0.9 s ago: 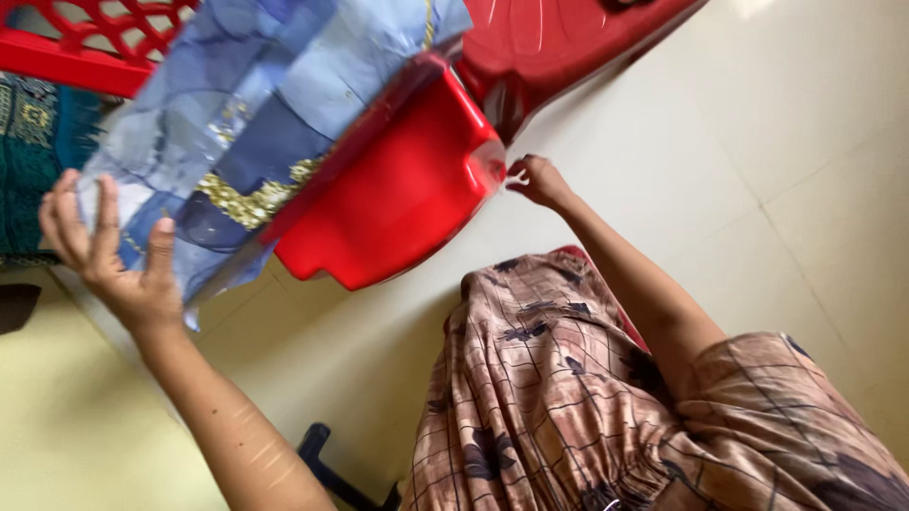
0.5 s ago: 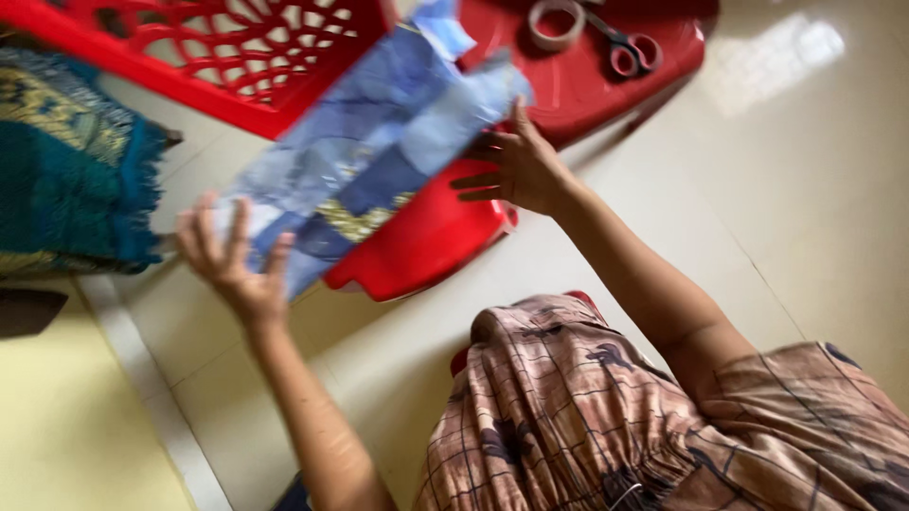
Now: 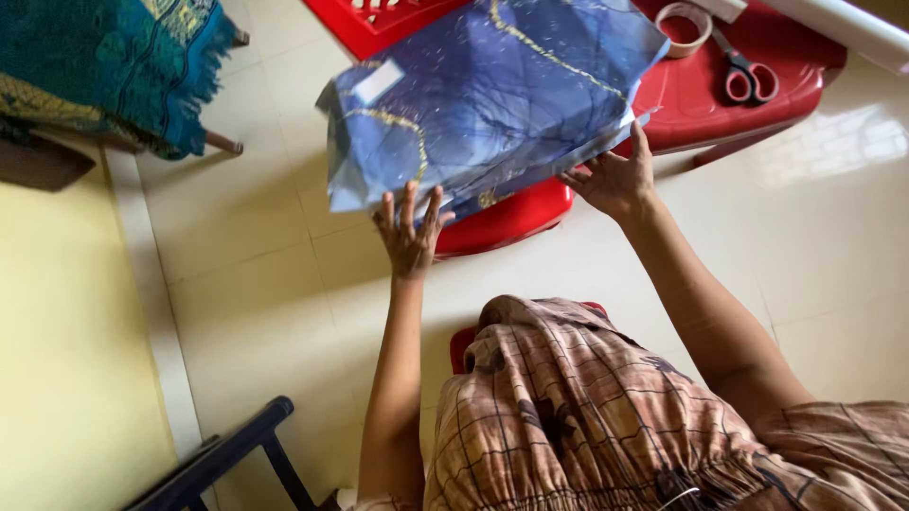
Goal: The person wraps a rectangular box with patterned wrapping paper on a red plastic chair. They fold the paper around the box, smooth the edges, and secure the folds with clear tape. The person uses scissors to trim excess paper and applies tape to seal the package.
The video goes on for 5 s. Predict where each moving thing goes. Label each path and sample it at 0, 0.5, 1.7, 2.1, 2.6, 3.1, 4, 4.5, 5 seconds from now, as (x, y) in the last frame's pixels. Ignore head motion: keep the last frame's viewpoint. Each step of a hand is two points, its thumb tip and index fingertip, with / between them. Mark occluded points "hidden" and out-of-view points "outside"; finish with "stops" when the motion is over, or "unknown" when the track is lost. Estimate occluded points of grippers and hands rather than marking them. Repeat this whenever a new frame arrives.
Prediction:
box in blue patterned wrapping paper: (483, 106) (477, 107) (479, 73) (471, 79) stops
roll of clear tape: (682, 28) (682, 28) (682, 28) (662, 37) (590, 84) (507, 159) (513, 148) (508, 196) (511, 195)
left hand: (457, 211)/(438, 190) (456, 205)/(424, 191) (537, 83)/(523, 40) (526, 100)/(513, 57) (555, 153)/(543, 120) (522, 159)/(519, 133) (531, 200)/(537, 167) (506, 179)/(529, 215) (511, 190)/(539, 210)
right hand: (641, 121)/(576, 137) (594, 150)/(605, 133) (549, 132)/(546, 107) (639, 83)/(642, 51) (592, 135)/(591, 129) (514, 205)/(511, 195) (532, 201)/(560, 142) (503, 187)/(487, 149) (512, 173)/(497, 126)

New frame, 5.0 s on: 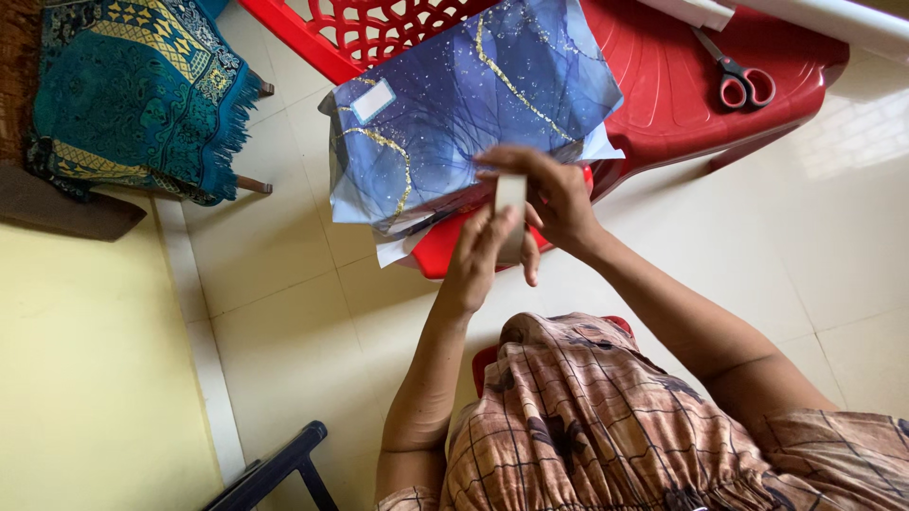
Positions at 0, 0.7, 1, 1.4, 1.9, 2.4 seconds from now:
left hand: (507, 213)/(538, 228) (515, 222)/(537, 235) (507, 210)/(531, 244) (521, 233)/(536, 222) (510, 263)/(514, 202) (521, 251)/(518, 220)
right hand: (511, 194)/(491, 153) (515, 191)/(491, 172) (511, 183)/(495, 173) (499, 213)/(475, 211) (523, 266)/(494, 182) (527, 240)/(508, 184)

